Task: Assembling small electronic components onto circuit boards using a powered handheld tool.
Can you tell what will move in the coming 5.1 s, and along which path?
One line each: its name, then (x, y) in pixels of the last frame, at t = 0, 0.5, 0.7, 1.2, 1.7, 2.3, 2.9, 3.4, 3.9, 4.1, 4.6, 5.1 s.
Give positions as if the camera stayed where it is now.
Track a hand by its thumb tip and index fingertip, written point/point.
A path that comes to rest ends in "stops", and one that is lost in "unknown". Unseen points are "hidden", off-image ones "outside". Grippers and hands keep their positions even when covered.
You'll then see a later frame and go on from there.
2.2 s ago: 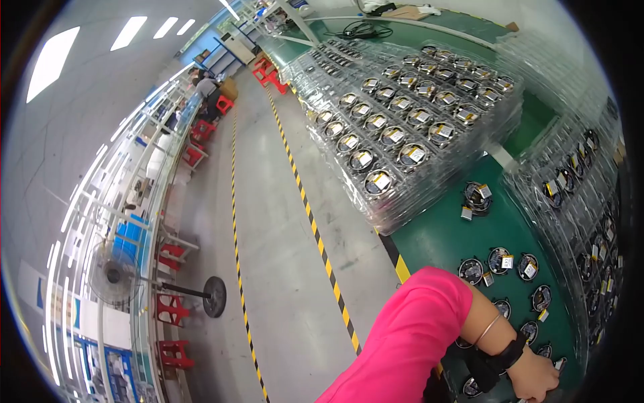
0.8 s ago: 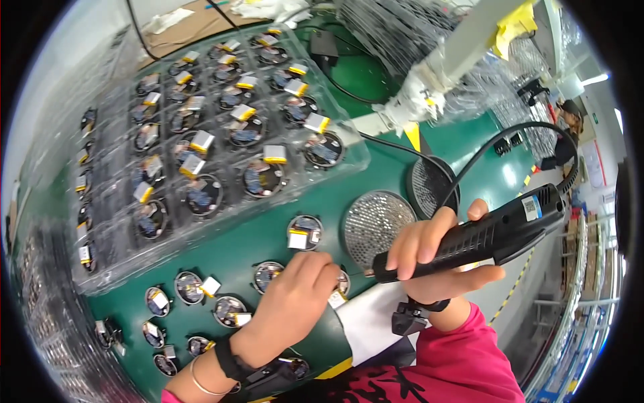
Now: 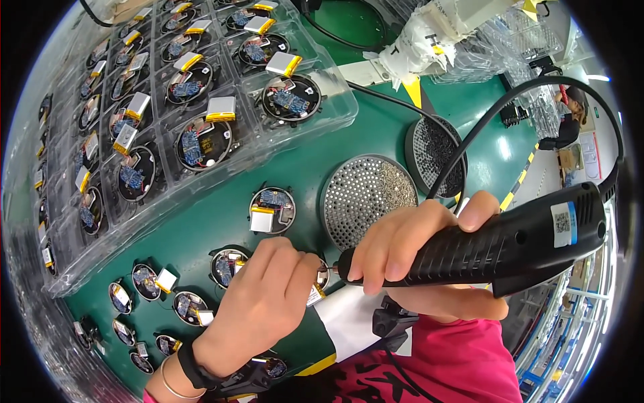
black electric screwdriver: (478, 252) (474, 241) (477, 243) (472, 244) (472, 231) (467, 230) (463, 227) (461, 228) (458, 226) (455, 227) (454, 235) (479, 222)
left hand: (298, 279)/(311, 258) (295, 279)/(314, 259) (296, 281)/(315, 259) (295, 280)/(313, 258) (297, 273)/(311, 255) (296, 269)/(311, 256) (295, 269)/(311, 256) (296, 275)/(313, 257) (296, 279)/(314, 258) (299, 281)/(314, 260) (300, 288)/(313, 267) (304, 290)/(311, 273)
right hand: (507, 321)/(474, 210) (516, 306)/(474, 196) (519, 307)/(483, 196) (514, 319)/(471, 194) (532, 289)/(484, 169) (530, 290)/(483, 163) (533, 284)/(482, 154) (534, 281)/(480, 154) (542, 290)/(479, 149) (541, 292)/(469, 145) (541, 300)/(468, 148) (565, 299)/(527, 147)

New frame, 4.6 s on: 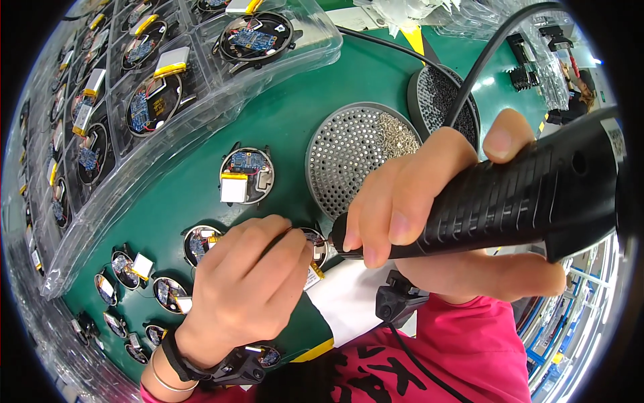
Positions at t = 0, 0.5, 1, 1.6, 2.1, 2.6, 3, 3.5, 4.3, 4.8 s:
black electric screwdriver: (485, 205) (512, 189) (507, 193) (484, 204) (497, 237) (453, 284) (473, 238) (490, 221) (479, 255) (436, 282)
round watch case with circuit board and battery: (307, 249) (311, 249) (315, 245) (314, 238) (310, 233) (313, 230) (312, 229) (299, 223) (298, 224) (303, 229)
left hand: (288, 267)/(301, 243) (293, 269)/(300, 249) (303, 277)/(316, 243) (300, 270)/(308, 233) (297, 269)/(306, 232) (302, 265)/(306, 230) (298, 264)/(307, 231) (307, 258)/(316, 247) (312, 260)/(308, 245) (307, 260)/(296, 232)
right hand: (584, 304)/(499, 81) (600, 301)/(570, 93) (575, 332)/(572, 104) (553, 383)/(557, 74) (565, 369)/(583, 130) (498, 402)/(540, 209) (557, 352)/(541, 142) (592, 301)/(545, 129) (554, 366)/(545, 212) outside/(504, 222)

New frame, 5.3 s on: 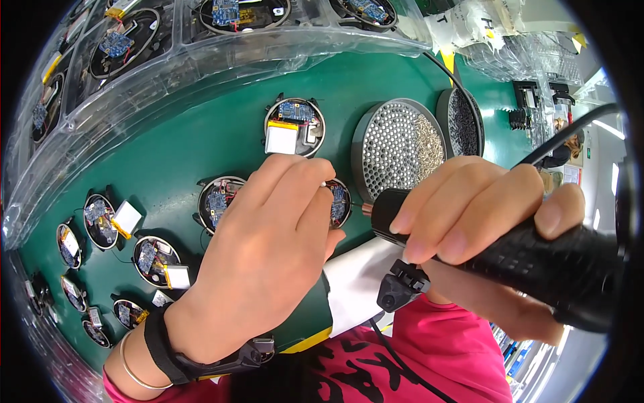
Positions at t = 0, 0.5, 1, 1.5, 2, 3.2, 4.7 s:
black electric screwdriver: (498, 250) (511, 234) (519, 214) (515, 220) (512, 230) (497, 231) (545, 188)
round watch case with circuit board and battery: (328, 204) (333, 210) (335, 210) (335, 208) (338, 209) (335, 212) (320, 260)
round watch case with circuit board and battery: (295, 127) (295, 127) (295, 127) (295, 127) (295, 127) (295, 127) (294, 156)
left hand: (319, 237)/(329, 205) (331, 240)/(344, 205) (337, 239)/(338, 226) (337, 250)/(336, 234) (335, 244)/(336, 226) (327, 249)/(329, 220) (289, 201)/(303, 153)
right hand: (523, 369)/(567, 211) (558, 328)/(558, 188) (589, 274)/(568, 159) (583, 288)/(570, 169) (568, 324)/(575, 197) (543, 382)/(575, 163) (557, 289)/(556, 140)

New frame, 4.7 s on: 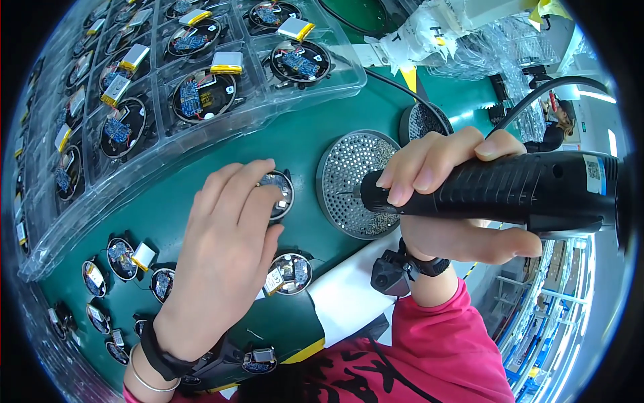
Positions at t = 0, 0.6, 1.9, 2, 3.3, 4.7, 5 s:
black electric screwdriver: (493, 189) (483, 207) (437, 225) (439, 224) (480, 199) (455, 249) (457, 253)
round watch case with circuit board and battery: (270, 195) (281, 209) (298, 217) (298, 217) (302, 230) stops
left hand: (270, 233)/(274, 195) (278, 246)/(284, 203) (278, 243)/(301, 217) (278, 242)/(301, 216) (304, 265)/(297, 234) (300, 253)/(302, 223) (296, 238)/(301, 222)
right hand: (529, 285)/(494, 140) (531, 309)/(511, 154) (520, 329)/(451, 146) (516, 326)/(450, 151) (542, 298)/(508, 143) (502, 359)/(470, 205) (492, 361)/(466, 205)

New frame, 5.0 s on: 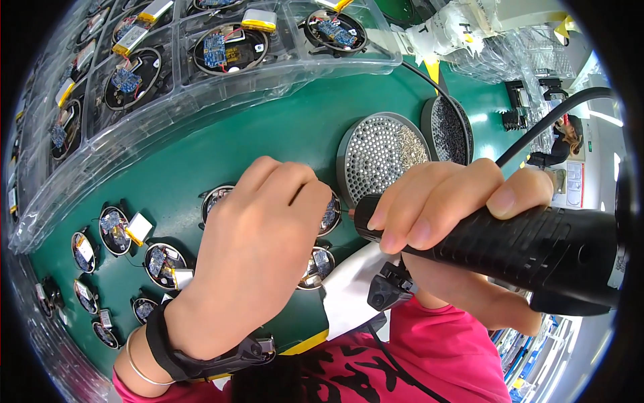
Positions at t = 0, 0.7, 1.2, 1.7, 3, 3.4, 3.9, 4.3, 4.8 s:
black electric screwdriver: (491, 242) (500, 229) (483, 258) (494, 209) (484, 202) (485, 205) (480, 213) (467, 221) (503, 199)
round watch case with circuit board and battery: (316, 211) (314, 210) (316, 211) (317, 215) (320, 211) (321, 210) (322, 213) (321, 213) (314, 191)
left hand: (308, 220)/(316, 202) (306, 196)/(304, 189) (301, 242)/(313, 210) (307, 246)/(320, 210) (319, 246)/(327, 233) (317, 245)/(322, 232) (312, 244)/(324, 188) (314, 243)/(326, 189) (305, 228)/(315, 171)
right hand: (513, 358)/(505, 192) (522, 339)/(509, 175) (500, 359)/(502, 211) (573, 283)/(527, 143) (573, 238)/(520, 132) (573, 249)/(527, 144) (547, 321)/(535, 171) (543, 356)/(513, 145) (569, 274)/(534, 153)

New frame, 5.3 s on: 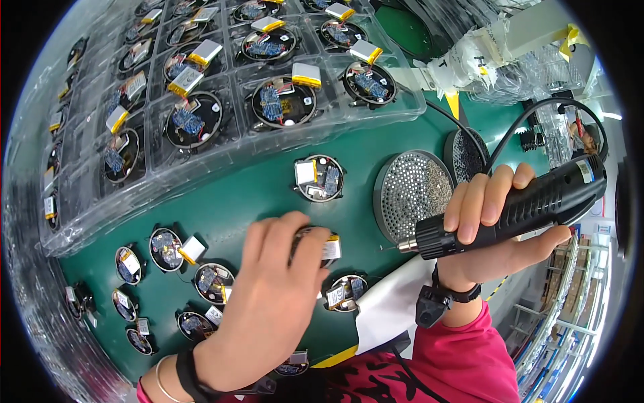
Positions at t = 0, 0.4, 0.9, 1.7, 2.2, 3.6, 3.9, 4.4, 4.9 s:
round watch case with circuit board and battery: (312, 247) (352, 244) (346, 245) (345, 246) (346, 246) (344, 248) (344, 248) (344, 248) hidden
left hand: (312, 275)/(325, 229) (354, 270)/(370, 232) (329, 266)/(335, 236) (335, 257)/(342, 237) (331, 255)/(336, 230) (337, 254)/(347, 234) (337, 255)/(348, 237) (339, 255)/(350, 228) unknown
right hand: (571, 242)/(526, 166) (561, 235)/(504, 173) (557, 263)/(512, 181) (548, 274)/(497, 182) (550, 275)/(498, 180) (551, 264)/(496, 173) (553, 257)/(494, 169) (552, 258)/(498, 170) (555, 244)/(505, 166)

